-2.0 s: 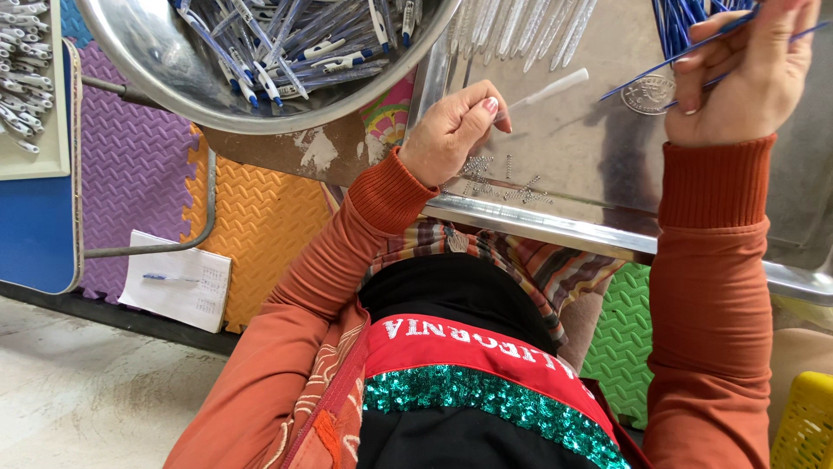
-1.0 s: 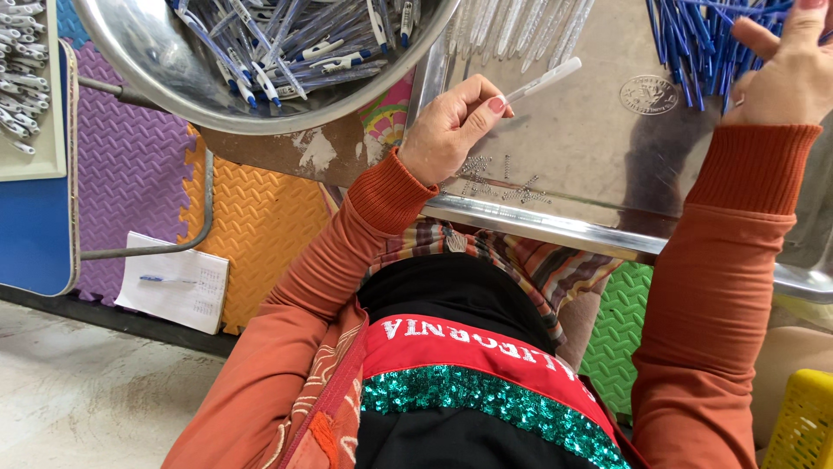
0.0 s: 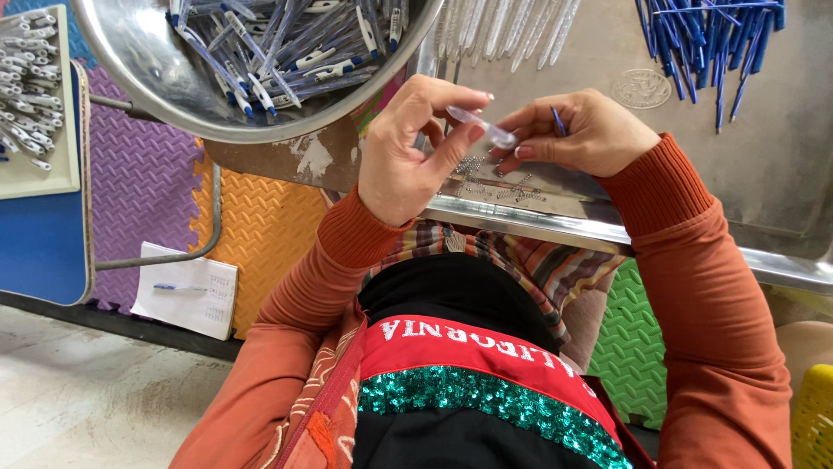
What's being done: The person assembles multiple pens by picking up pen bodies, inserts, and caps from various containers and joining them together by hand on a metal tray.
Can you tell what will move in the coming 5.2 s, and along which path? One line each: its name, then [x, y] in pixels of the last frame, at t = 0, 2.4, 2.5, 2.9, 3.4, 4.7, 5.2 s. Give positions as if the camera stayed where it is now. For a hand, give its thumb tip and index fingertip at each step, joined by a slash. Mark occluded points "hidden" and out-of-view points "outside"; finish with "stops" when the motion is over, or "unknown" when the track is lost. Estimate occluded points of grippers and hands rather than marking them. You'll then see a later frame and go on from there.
thin blue pick rod: [558, 122] [552, 124] [550, 115] [523, 114] [527, 90] hidden hidden
blue ink refill with plunger: hidden hidden hidden [552, 37] [547, 42] [533, 35] [528, 32]
right hand: [515, 157]/[492, 140] [511, 151]/[499, 143] [517, 132]/[499, 134] [535, 104]/[524, 103] [533, 93]/[529, 88] [528, 89]/[524, 88] [523, 90]/[520, 88]

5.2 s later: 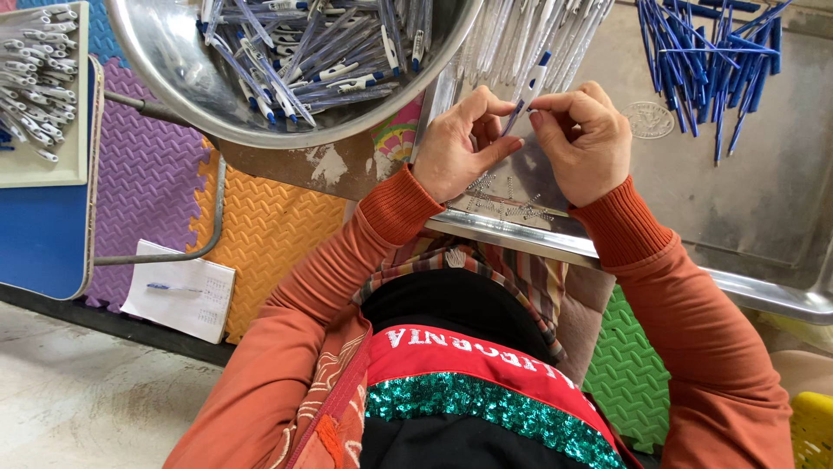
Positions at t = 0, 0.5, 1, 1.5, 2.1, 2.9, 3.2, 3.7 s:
clear pen with white clip: [523, 102] [523, 110] [538, 110] [526, 116] [501, 137] [478, 112] [481, 110] [510, 59]
thin blue pick rod: hidden [594, 97] [628, 80] [686, 83] [600, 104] [591, 119] [586, 122] [572, 139]
blue ink refill with plunger: [544, 60] [558, 69] [588, 85] [649, 66] [561, 117] [568, 142] [566, 146] [554, 148]
left hand: [522, 143]/[511, 118] [513, 138]/[516, 113] [509, 131]/[524, 117] [503, 126]/[521, 115] [507, 149]/[503, 101] [469, 116]/[444, 60] [471, 113]/[452, 61] [492, 79]/[498, 63]
right hand: [535, 113]/[532, 111] [563, 93]/[557, 77] [603, 75]/[588, 79] [658, 51]/[644, 67] [554, 107]/[555, 113] [544, 135]/[534, 139] [540, 136]/[531, 145] [542, 160]/[532, 165]

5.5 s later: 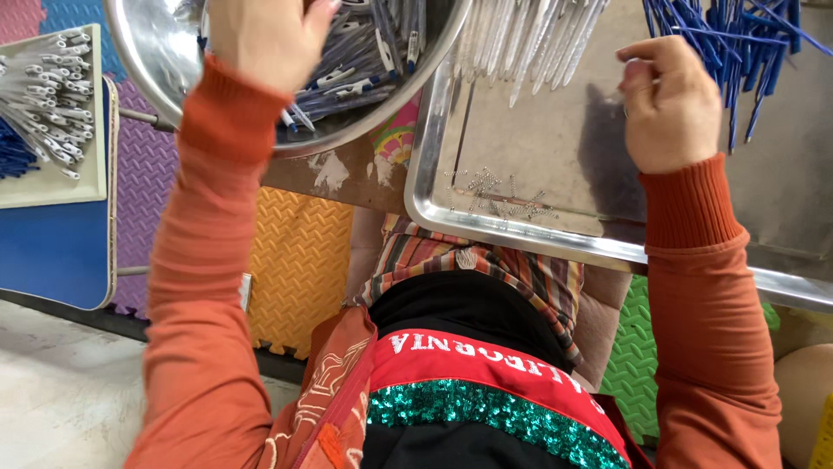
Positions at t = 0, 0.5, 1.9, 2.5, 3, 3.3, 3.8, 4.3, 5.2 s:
clear pen with white clip: hidden [552, 72] [555, 93] [551, 82] [565, 93] [561, 97] [555, 96] [539, 83] [471, 147]
thin blue pick rod: hidden [563, 92] hidden hidden [663, 58] [721, 80] [731, 48] [747, 67] [640, 73]
blue ink refill with plunger: hidden [582, 15] [593, 36] [586, 26] [619, 65] [719, 30] [657, 52] [691, 40] [580, 113]
left hand: outside/[328, 0] [533, 107]/[546, 72] [538, 117]/[553, 85] [534, 114]/[543, 86] [527, 111]/[553, 94] [526, 112]/[552, 100] [523, 110]/[548, 99] [506, 96]/[522, 114] [447, 136]/[462, 131]
right hand: [644, 62]/[627, 56] [578, 95]/[569, 91] [581, 92]/[577, 90] [580, 79]/[576, 81] [632, 50]/[621, 62] [781, 14]/[749, 22] [690, 26]/[684, 45] [771, 6]/[738, 36] [604, 64]/[608, 84]

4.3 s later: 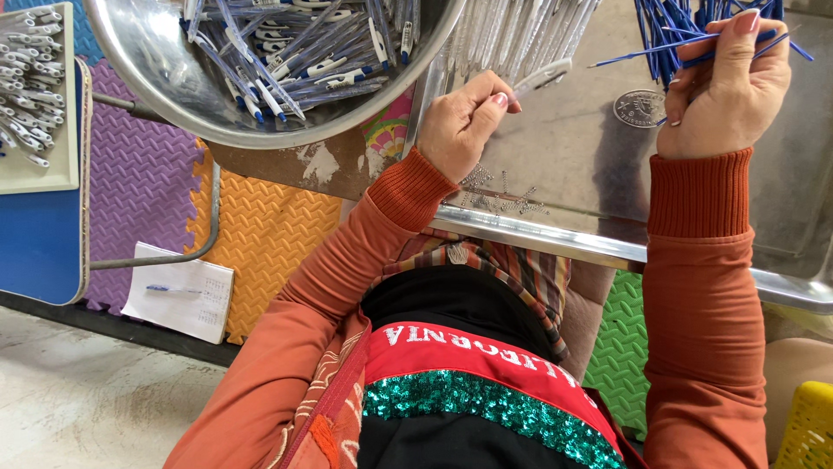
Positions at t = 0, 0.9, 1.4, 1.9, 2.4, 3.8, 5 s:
clear pen with white clip: [531, 83] [464, 145] hidden hidden hidden hidden hidden
thin blue pick rod: [729, 73] [628, 76] [656, 67] hidden hidden hidden [556, 90]
blue ink refill with plunger: [677, 46] [569, 114] [588, 110] [655, 105] [671, 79] hidden hidden
left hand: [499, 96]/[514, 114] [441, 134]/[456, 129] [480, 39]/outside [508, 110]/[503, 96] [507, 105]/[497, 98] [335, 20]/[326, 48] [526, 114]/[540, 63]
right hand: [753, 15]/[721, 43] [594, 66]/[597, 86] [617, 55]/[613, 73] [669, 40]/[663, 57] [743, 18]/[748, 15] [703, 22]/[708, 41] [562, 94]/[562, 88]

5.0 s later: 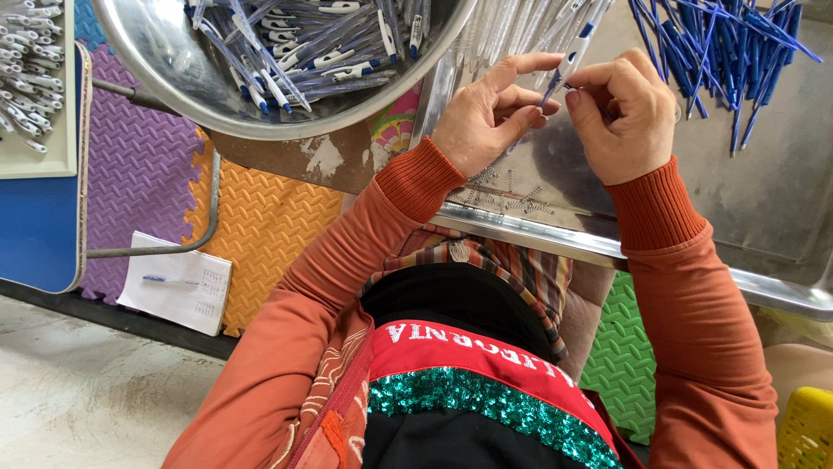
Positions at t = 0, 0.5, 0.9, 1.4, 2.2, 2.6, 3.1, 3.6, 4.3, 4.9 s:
clear pen with white clip: [552, 86] [556, 88] [557, 85] [561, 90] [563, 89] [527, 93] [500, 88] [429, 64] hidden hidden
thin blue pick rod: [569, 87] [593, 80] [619, 73] [651, 63] [673, 68] [622, 83] [604, 98] [604, 106] [601, 114] [662, 84]
blue pen plunger: [587, 30] [593, 35] [586, 24] [609, 57] [600, 107] [565, 137] [569, 150] [578, 151] [585, 159] hidden
blue ink refill: hidden hidden hidden hidden hidden hidden [555, 113] [539, 119] [533, 130] [633, 61]
left hand: [539, 111]/[556, 59] [542, 115]/[561, 61] [545, 117]/[559, 60] [538, 113]/[567, 73] [534, 100]/[564, 73] [519, 99]/[512, 40] [484, 85]/[462, 26] [414, 64]/[379, 22] [523, 67]/[531, 61] [487, 171]/[495, 166]
right hand: [576, 92]/[576, 85] [577, 89]/[577, 91] [574, 84]/[575, 87] [611, 61]/[611, 65] [617, 66]/[613, 60] [572, 109]/[557, 94] [561, 124]/[555, 127] [569, 128]/[564, 130] [571, 136]/[567, 137] [655, 76]/[648, 74]

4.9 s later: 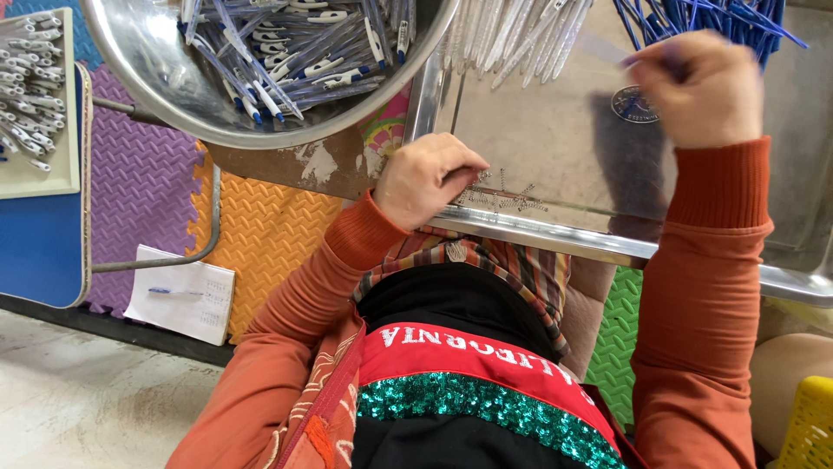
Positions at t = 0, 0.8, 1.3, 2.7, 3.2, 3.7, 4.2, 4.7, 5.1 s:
clear pen with white clip: hidden hidden hidden [516, 23] [541, 36] [563, 55] [556, 72] [560, 74] [561, 78]
thin blue pick rod: [648, 76] [724, 35] [702, 34] hidden hidden [581, 53] [586, 61] hidden hidden
left hand: [477, 170]/[485, 165] [469, 176]/[475, 169] [311, 52]/[288, 36] [534, 99]/[530, 88] [525, 121]/[518, 9] [529, 125]/[551, 51] [527, 109]/[554, 48] [524, 119]/[554, 62] [527, 123]/[555, 66]
right hand: [640, 69]/[633, 67] [695, 37]/[719, 21] [675, 32]/[683, 26] [701, 28]/outside [634, 37]/[621, 35] [592, 62]/[584, 39] [585, 68]/[590, 50] [590, 64]/[594, 54] [589, 66]/[596, 60]

